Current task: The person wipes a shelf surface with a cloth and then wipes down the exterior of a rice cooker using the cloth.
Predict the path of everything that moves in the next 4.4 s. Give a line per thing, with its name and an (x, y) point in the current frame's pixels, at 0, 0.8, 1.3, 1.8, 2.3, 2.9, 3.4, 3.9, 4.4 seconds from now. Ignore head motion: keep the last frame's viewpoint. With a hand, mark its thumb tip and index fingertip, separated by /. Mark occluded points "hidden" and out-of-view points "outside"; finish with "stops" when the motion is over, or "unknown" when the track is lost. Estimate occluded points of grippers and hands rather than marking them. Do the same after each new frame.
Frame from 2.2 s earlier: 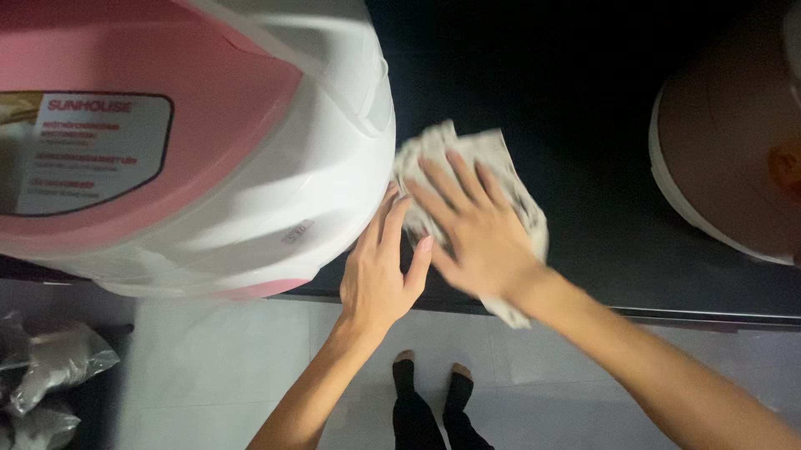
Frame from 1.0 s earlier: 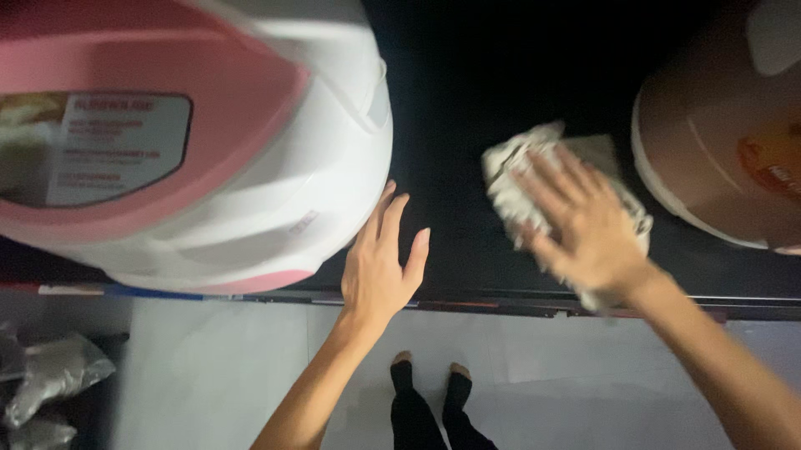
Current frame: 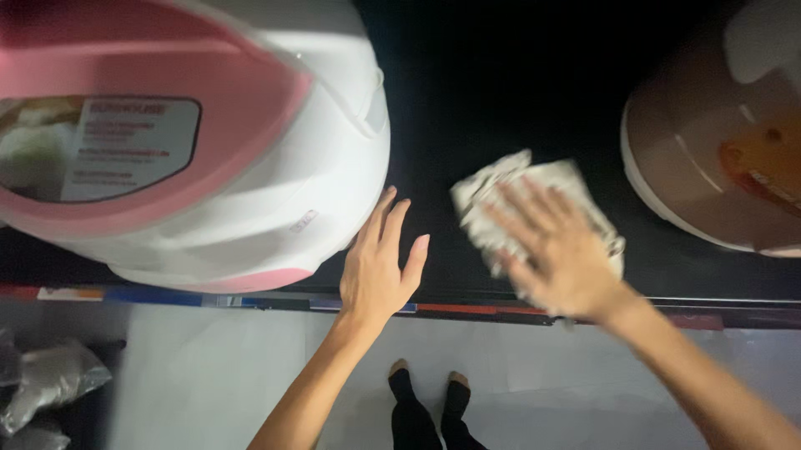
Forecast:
beige cleaning cloth: (538, 225) (456, 213) (604, 270) outside outside outside outside outside outside
brown rice cooker with white lid: (720, 131) (720, 131) (720, 131) (720, 131) outside outside outside outside outside
left hand: (423, 238)/(401, 200) (418, 225)/(405, 193) (426, 226)/(412, 196) (680, 230)/(673, 175) outside outside outside outside outside
right hand: (501, 255)/(483, 204) (414, 232)/(409, 185) (651, 275)/(622, 244) outside outside outside (789, 221)/outside (769, 214)/outside outside

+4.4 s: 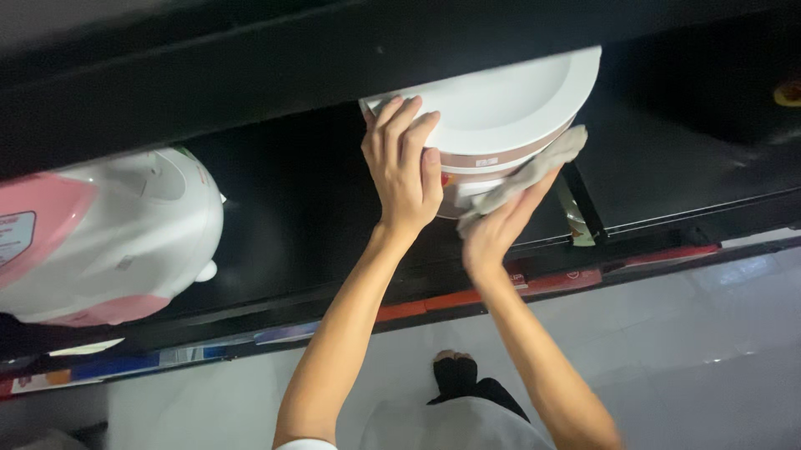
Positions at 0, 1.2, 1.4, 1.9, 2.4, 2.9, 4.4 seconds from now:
beige cleaning cloth: (523, 179) (498, 203) (539, 169) (515, 194) (503, 200) (530, 159) (488, 213)
brown rice cooker with white lid: (486, 125) (480, 126) (485, 127) (483, 121) (483, 133) (472, 144) (491, 158)
left hand: (435, 147)/(435, 115) (436, 149)/(430, 118) (436, 150)/(432, 119) (429, 143)/(423, 116) (428, 150)/(421, 123) (425, 155)/(413, 124) (487, 278)/(473, 240)
right hand: (513, 189)/(553, 161) (501, 198)/(545, 175) (522, 151)/(579, 123) (514, 188)/(562, 158) (478, 215)/(526, 186) (516, 176)/(576, 129) (507, 239)/(525, 196)

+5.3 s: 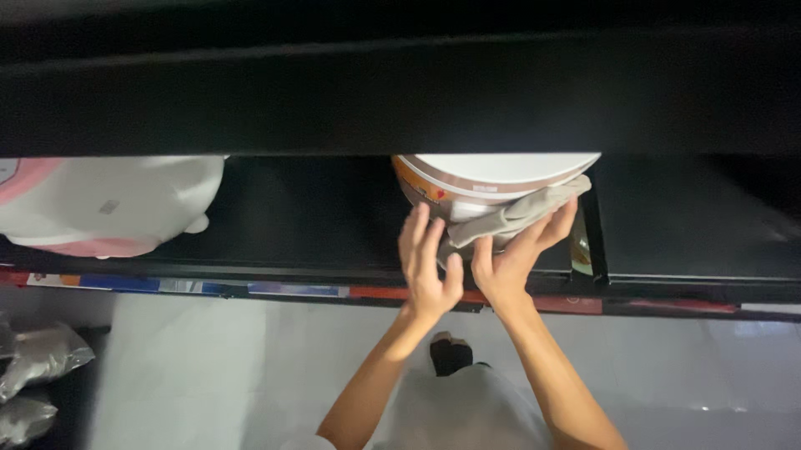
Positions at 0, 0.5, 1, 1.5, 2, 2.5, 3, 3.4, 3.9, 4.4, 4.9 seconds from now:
beige cleaning cloth: (516, 214) (509, 228) (522, 215) (520, 216) (532, 196) (527, 213) (511, 230) (485, 213) (510, 218) (488, 224) (491, 215)
brown rice cooker with white lid: (493, 185) (501, 172) (495, 171) (489, 180) (486, 181) (487, 185) (498, 176) (490, 163) (492, 159) (489, 161) (484, 167)
left hand: (456, 254)/(436, 219) (456, 203)/(409, 156) (452, 192)/(403, 153) (446, 196)/(399, 155) (440, 196)/(398, 159) (431, 194)/(401, 159) (417, 208)/(409, 159) (395, 233)/(403, 155) (394, 234)/(406, 154) (401, 228)/(404, 155) (409, 225)/(398, 157)
right hand: (486, 226)/(558, 199) (482, 233)/(562, 202) (501, 214)/(568, 186) (500, 243)/(576, 193) (540, 200)/(602, 165) (508, 218)/(592, 168) (506, 231)/(574, 197) (453, 219)/(497, 213) (500, 216)/(575, 189) (469, 224)/(545, 213) (460, 222)/(538, 215)

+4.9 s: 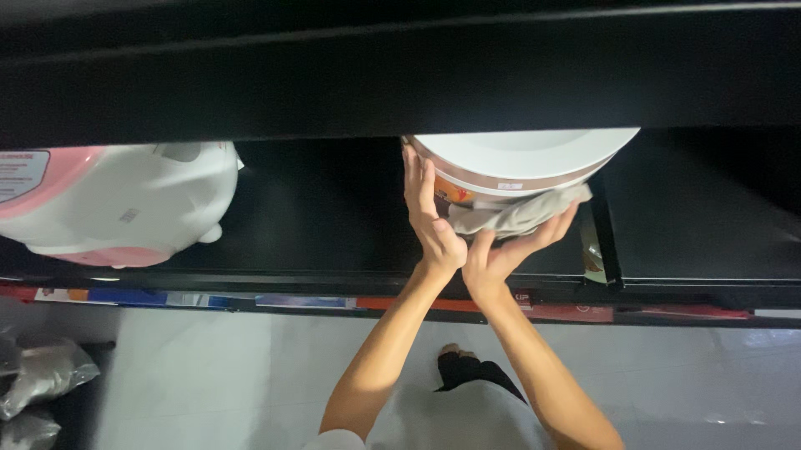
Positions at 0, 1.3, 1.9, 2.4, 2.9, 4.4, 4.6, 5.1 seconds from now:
beige cleaning cloth: (517, 215) (543, 223) (523, 236) (510, 229) (492, 242) (551, 209) (522, 232) (600, 192)
brown rice cooker with white lid: (516, 166) (524, 175) (518, 177) (520, 182) (523, 180) (518, 174) (522, 170) (533, 179)
left hand: (439, 223)/(428, 158) (457, 218)/(433, 167) (445, 228)/(429, 170) (444, 252)/(433, 175) (430, 246)/(435, 171) (436, 229)/(430, 174) (443, 221)/(432, 169) (553, 185)/(564, 153)
right hand: (485, 222)/(565, 214) (538, 221)/(605, 202) (503, 236)/(578, 215) (487, 242)/(521, 222) (458, 267)/(487, 237) (537, 215)/(623, 180) (502, 239)/(571, 217) (554, 186)/(642, 160)

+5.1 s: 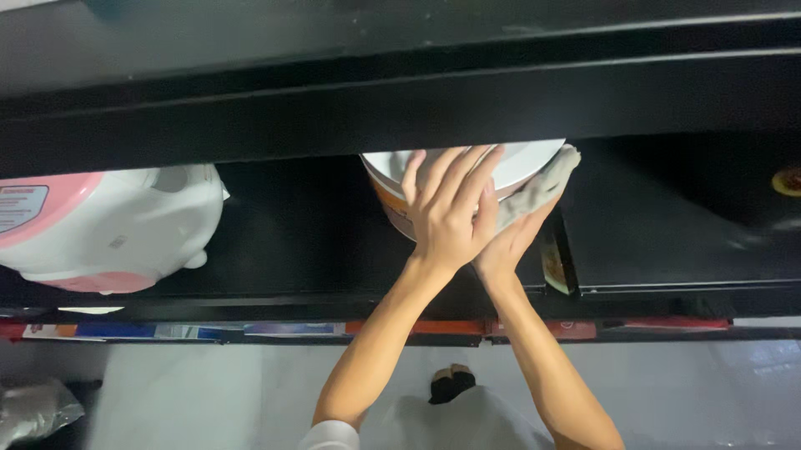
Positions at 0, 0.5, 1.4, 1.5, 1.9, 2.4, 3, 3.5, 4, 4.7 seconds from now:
beige cleaning cloth: (536, 190) (508, 225) (473, 232) (478, 232) (497, 198) (472, 219) (469, 208) (465, 215) (471, 208) (387, 211)
brown rice cooker with white lid: (463, 179) (473, 173) (476, 165) (479, 167) (482, 149) (476, 140) stops
left hand: (488, 184)/(494, 155) (482, 183)/(492, 160) (420, 179)/(448, 162) (432, 178)/(448, 159) (429, 178)/(436, 149) (465, 293)/(460, 243) (482, 281)/(473, 223) (475, 272)/(469, 230) (432, 226)/(413, 217) (349, 225)/(341, 219)
right hand: (493, 186)/(571, 158) (493, 226)/(544, 198) (448, 255)/(471, 224) (455, 246)/(485, 219) (481, 212)/(525, 182) (473, 247)/(472, 223) (497, 244)/(484, 224) (470, 250)/(480, 219) (476, 228)/(483, 212) (374, 233)/(362, 204)

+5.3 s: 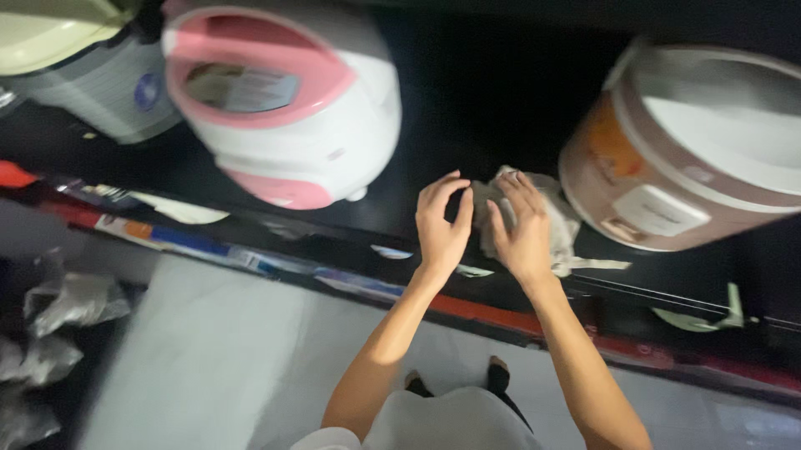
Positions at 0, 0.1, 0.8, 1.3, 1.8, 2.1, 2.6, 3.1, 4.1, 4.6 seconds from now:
beige cleaning cloth: (532, 222) (536, 222) (536, 222) (536, 222) (536, 222) (536, 222) (506, 233) (529, 165) (525, 194) (608, 284)
pink and white rice cooker: (283, 103) (283, 103) (289, 96) (291, 99) (306, 119) stops
brown rice cooker with white lid: (688, 148) (688, 148) (688, 148) (688, 148) (688, 148) (688, 148) (688, 148) (688, 148) (699, 167) (688, 158)
left hand: (469, 192)/(465, 182) (441, 187)/(436, 177) (214, 153)/(188, 137) (237, 152)/(217, 127) (282, 173)/(225, 138) (441, 210)/(438, 171) (505, 214)/(489, 200) (526, 135)/(531, 122) (555, 185)/(546, 155) (658, 273)/(661, 237)
right hand: (491, 203)/(500, 179) (473, 195)/(484, 170) (350, 171)/(391, 115) (342, 166)/(389, 119) (390, 171)/(426, 138) (467, 187)/(483, 167) (510, 223)/(533, 213) (728, 228)/(764, 226) (764, 220)/(799, 187) (638, 290)/(645, 270)

